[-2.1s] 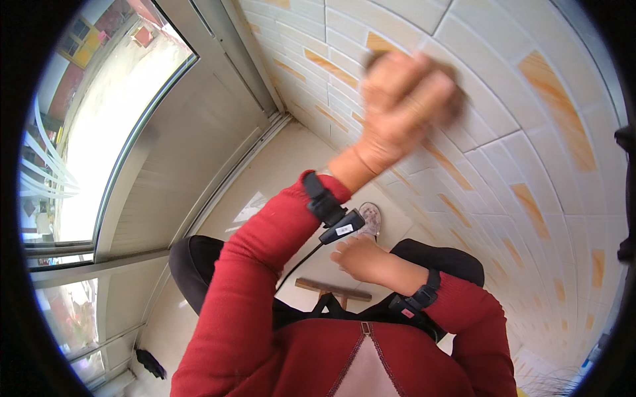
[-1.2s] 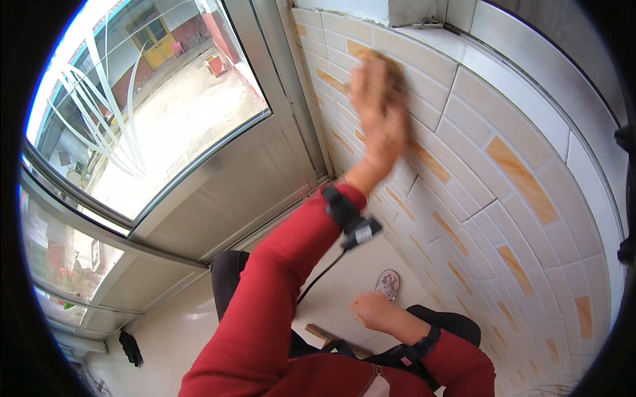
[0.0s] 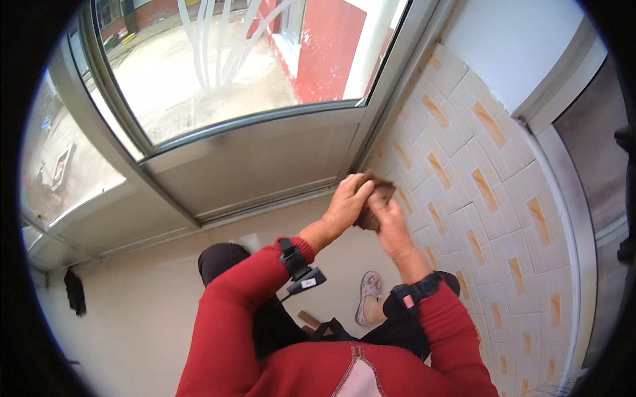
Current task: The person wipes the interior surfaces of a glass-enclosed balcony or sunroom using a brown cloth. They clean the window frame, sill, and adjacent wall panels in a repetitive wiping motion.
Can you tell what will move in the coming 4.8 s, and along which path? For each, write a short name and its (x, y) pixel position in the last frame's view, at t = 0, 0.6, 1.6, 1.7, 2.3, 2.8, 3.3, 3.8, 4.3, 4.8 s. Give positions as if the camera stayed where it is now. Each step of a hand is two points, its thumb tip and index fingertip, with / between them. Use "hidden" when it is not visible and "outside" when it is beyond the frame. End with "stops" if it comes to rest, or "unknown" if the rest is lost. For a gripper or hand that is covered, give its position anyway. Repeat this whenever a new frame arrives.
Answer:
brown cloth: (376, 198) (420, 64) outside outside (402, 82) (381, 117) (333, 123) (215, 157) (395, 105) (353, 175)
left hand: (371, 183)/(372, 178) (131, 129)/(97, 157) (111, 161)/(99, 168) (110, 162)/(98, 170) (107, 161)/(97, 166) (111, 156)/(100, 160) (111, 153)/(108, 154) (107, 155)/(110, 150) (138, 139)/(132, 129) (181, 135)/(177, 124)
right hand: (376, 194)/(370, 183) (417, 60)/(418, 52) outside outside (405, 92)/(404, 85) (375, 118)/(382, 116) (330, 122)/(334, 120) (217, 166)/(215, 157) (393, 107)/(399, 105) (354, 175)/(365, 175)

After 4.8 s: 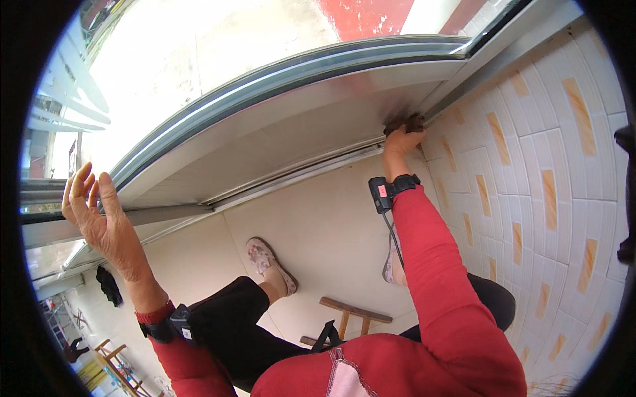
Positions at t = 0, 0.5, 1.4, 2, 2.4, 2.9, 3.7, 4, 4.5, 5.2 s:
brown cloth: (404, 125) (399, 146) (383, 129) (376, 130) (392, 100) (368, 154) (366, 127) (339, 156) (327, 116) (326, 161)
left hand: (102, 176)/(90, 163) (101, 184)/(92, 168) (133, 178)/(134, 165) (141, 184)/(149, 170) (153, 174)/(157, 161) (160, 190)/(167, 177) (183, 201)/(186, 189) (184, 207)/(185, 192) (192, 228)/(192, 214) (184, 215)/(183, 199)
right hand: (405, 126)/(420, 126) (391, 147)/(397, 141) (383, 127)/(392, 122) (376, 125)/(379, 121) (392, 95)/(394, 88) (366, 146)/(374, 142) (367, 124)/(375, 114) (341, 151)/(348, 144) (333, 107)/(325, 101) (326, 153)/(333, 150)

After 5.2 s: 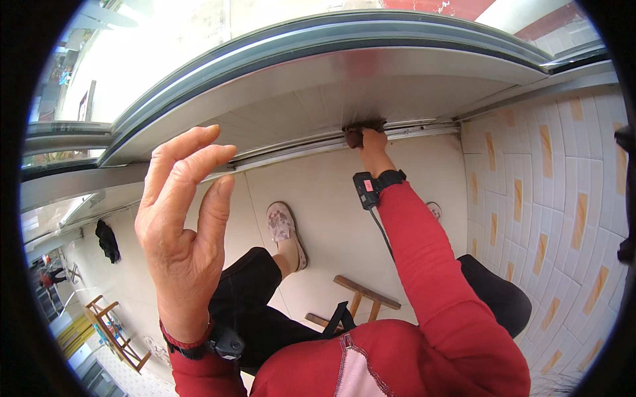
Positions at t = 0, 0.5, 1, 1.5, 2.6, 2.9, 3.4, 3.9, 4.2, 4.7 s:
brown cloth: (361, 133) (365, 89) (363, 146) (351, 113) (331, 140) (322, 120) (342, 147) (321, 148) (311, 132) (273, 99)
left hand: (227, 176)/(229, 155) (231, 206)/(237, 183) (215, 197)/(220, 174) (229, 211)/(223, 190) (99, 182)/(102, 151) (89, 189)/(92, 160) (77, 214)/(69, 205) (104, 199)/(105, 180) (102, 183)/(104, 171) (84, 213)/(81, 202)
right hand: (363, 125)/(369, 123) (377, 82)/(363, 78) (360, 138)/(367, 132) (354, 106)/(352, 95) (319, 147)/(322, 134) (325, 119)/(320, 107) (336, 144)/(342, 125) (319, 143)/(325, 137) (312, 122)/(312, 117) (271, 96)/(260, 85)

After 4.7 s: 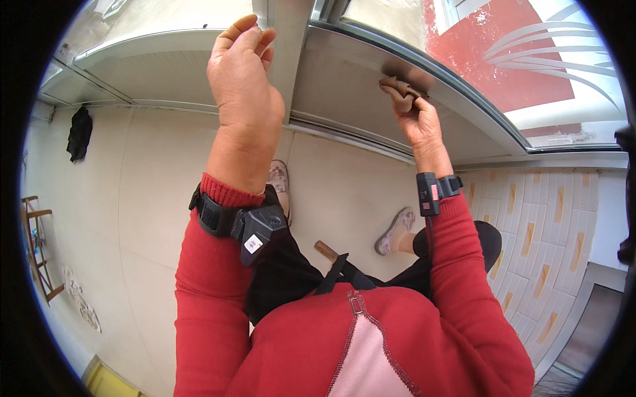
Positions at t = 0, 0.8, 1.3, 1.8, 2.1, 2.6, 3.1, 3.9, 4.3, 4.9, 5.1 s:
brown cloth: (401, 94) (325, 112) (344, 111) (300, 121) (303, 113) (332, 69) (369, 99) (328, 70) (331, 68) (382, 106) (396, 120)
left hand: (253, 29)/(252, 19) (273, 32)/(262, 24) (297, 31)/(279, 18) (277, 29)/(265, 18) (282, 34)/(269, 23) (319, 53)/(301, 36) (356, 106)/(353, 85) (332, 69)/(304, 65) (327, 54)/(322, 51) (374, 100)/(363, 99) (391, 112)/(389, 105)
right hand: (406, 93)/(396, 81) (331, 108)/(325, 102) (349, 109)/(349, 100) (299, 132)/(304, 126) (304, 104)/(307, 102) (329, 66)/(327, 61) (408, 120)/(397, 116) (469, 164)/(462, 160) (490, 194)/(484, 189) (485, 195)/(479, 190) (478, 190)/(470, 183)

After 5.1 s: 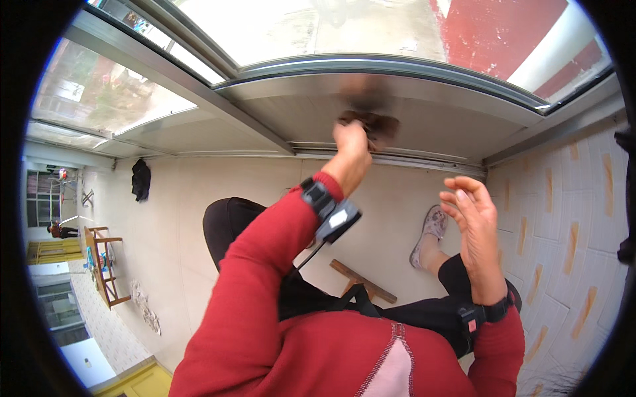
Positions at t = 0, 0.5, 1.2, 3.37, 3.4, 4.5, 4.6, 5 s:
brown cloth: (370, 128) (404, 199) (399, 185) (398, 161) (394, 156) (473, 129) (496, 133) (444, 132)
left hand: (359, 121)/(359, 115) (405, 201)/(420, 155) (384, 167)/(388, 171) (398, 160)/(396, 163) (395, 155)/(392, 158) (378, 204)/(384, 188) (375, 202)/(381, 185) (372, 202)/(377, 187)
right hand: (461, 189)/(454, 180) (426, 183)/(424, 165) (439, 175)/(441, 169) (429, 173)/(438, 158) (429, 173)/(439, 156) (463, 134)/(479, 126) (491, 135)/(499, 128) (439, 134)/(449, 128)

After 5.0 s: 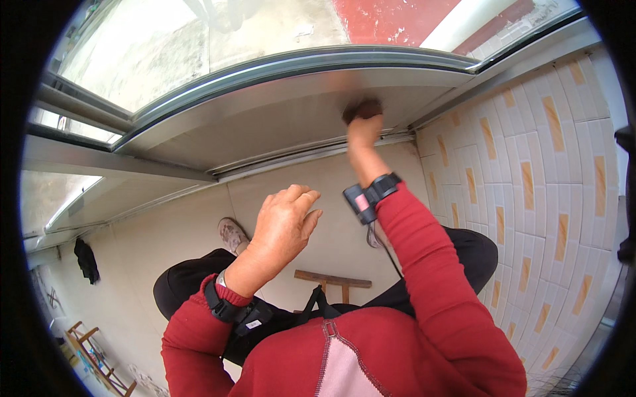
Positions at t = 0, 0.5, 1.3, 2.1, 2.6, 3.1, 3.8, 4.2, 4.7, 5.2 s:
brown cloth: (364, 111) (367, 125) (407, 123) (338, 143) (368, 135) (416, 116) (430, 89) (412, 100) (385, 102) (341, 125)
left hand: (316, 214)/(316, 197) (332, 241)/(350, 223) (328, 360)/(392, 350) (346, 335)/(408, 325) (327, 326)/(390, 320) (339, 285)/(360, 278) (274, 207)/(267, 247) (253, 208)/(246, 246) (252, 206)/(248, 244) (263, 204)/(258, 243)
right hand: (359, 114)/(368, 104) (368, 137)/(367, 128) (395, 137)/(396, 136) (335, 146)/(337, 146) (360, 139)/(359, 136) (405, 115)/(405, 112) (421, 89)/(428, 85) (403, 96)/(411, 94) (382, 106)/(390, 102) (343, 125)/(357, 118)

